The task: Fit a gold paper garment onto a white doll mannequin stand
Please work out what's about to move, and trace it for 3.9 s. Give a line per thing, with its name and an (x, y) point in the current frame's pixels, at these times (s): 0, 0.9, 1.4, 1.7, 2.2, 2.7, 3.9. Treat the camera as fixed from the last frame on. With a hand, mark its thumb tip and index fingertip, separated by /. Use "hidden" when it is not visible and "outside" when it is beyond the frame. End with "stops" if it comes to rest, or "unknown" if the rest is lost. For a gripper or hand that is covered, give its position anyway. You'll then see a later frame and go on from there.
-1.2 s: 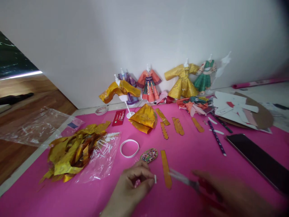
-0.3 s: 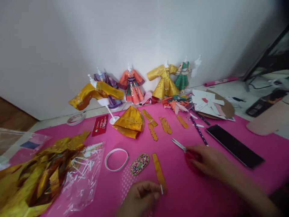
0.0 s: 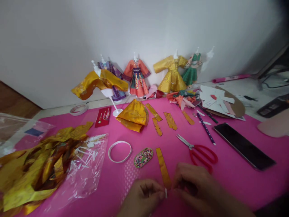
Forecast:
small piece of white double-sided tape: (166, 193) (168, 200) (168, 201) (168, 201) (168, 201) (167, 200) (164, 195)
left hand: (170, 193)/(161, 200) (174, 197)/(163, 208) (173, 198)/(163, 207) (172, 199)/(163, 207) (168, 200)/(164, 207) (169, 198)/(163, 205) (166, 191)/(160, 199)
right hand: (181, 191)/(177, 195) (175, 198)/(173, 201) (174, 198)/(175, 202) (174, 201)/(173, 203) (175, 202)/(176, 205) (176, 205)/(174, 211) (176, 199)/(176, 208)

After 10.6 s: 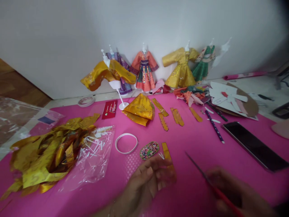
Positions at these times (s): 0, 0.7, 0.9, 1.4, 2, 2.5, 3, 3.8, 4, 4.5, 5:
red-handled scissors: (213, 187) (205, 152) (211, 150) stops
small piece of white double-sided tape: (161, 156) (167, 173) (171, 178) (174, 181) (170, 171) hidden hidden hidden hidden hidden hidden
left hand: (154, 169)/(165, 161) (165, 181)/(166, 177) (170, 184)/(173, 181) (175, 192)/(177, 188) (169, 181)/(172, 174) (178, 216)/(181, 212) (174, 211)/(186, 200) (179, 206)/(176, 197) (179, 209)/(176, 199) (178, 207)/(176, 196) (178, 209)/(176, 198)
right hand: (207, 201)/(198, 182) (207, 153)/(201, 145) (203, 160)/(203, 165) (180, 182)/(180, 186) (188, 176)/(192, 183) (180, 166)/(181, 170) (180, 168)/(178, 171) (178, 168)/(178, 170) stops

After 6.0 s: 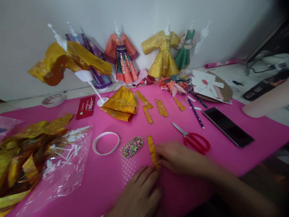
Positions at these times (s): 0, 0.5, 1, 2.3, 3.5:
left hand: (164, 202)/(160, 191) (164, 201)/(160, 190) (164, 201)/(160, 192) (164, 198)/(160, 190) (153, 183)/(153, 177)
right hand: (162, 159)/(160, 162) (162, 160)/(159, 162) (163, 160)/(159, 162) (160, 155)/(160, 156) (155, 160)/(156, 163)

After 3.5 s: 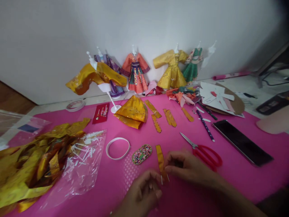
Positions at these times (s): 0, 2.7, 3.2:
right hand: (164, 169)/(166, 172) (168, 157)/(161, 159) (167, 156)/(158, 156)

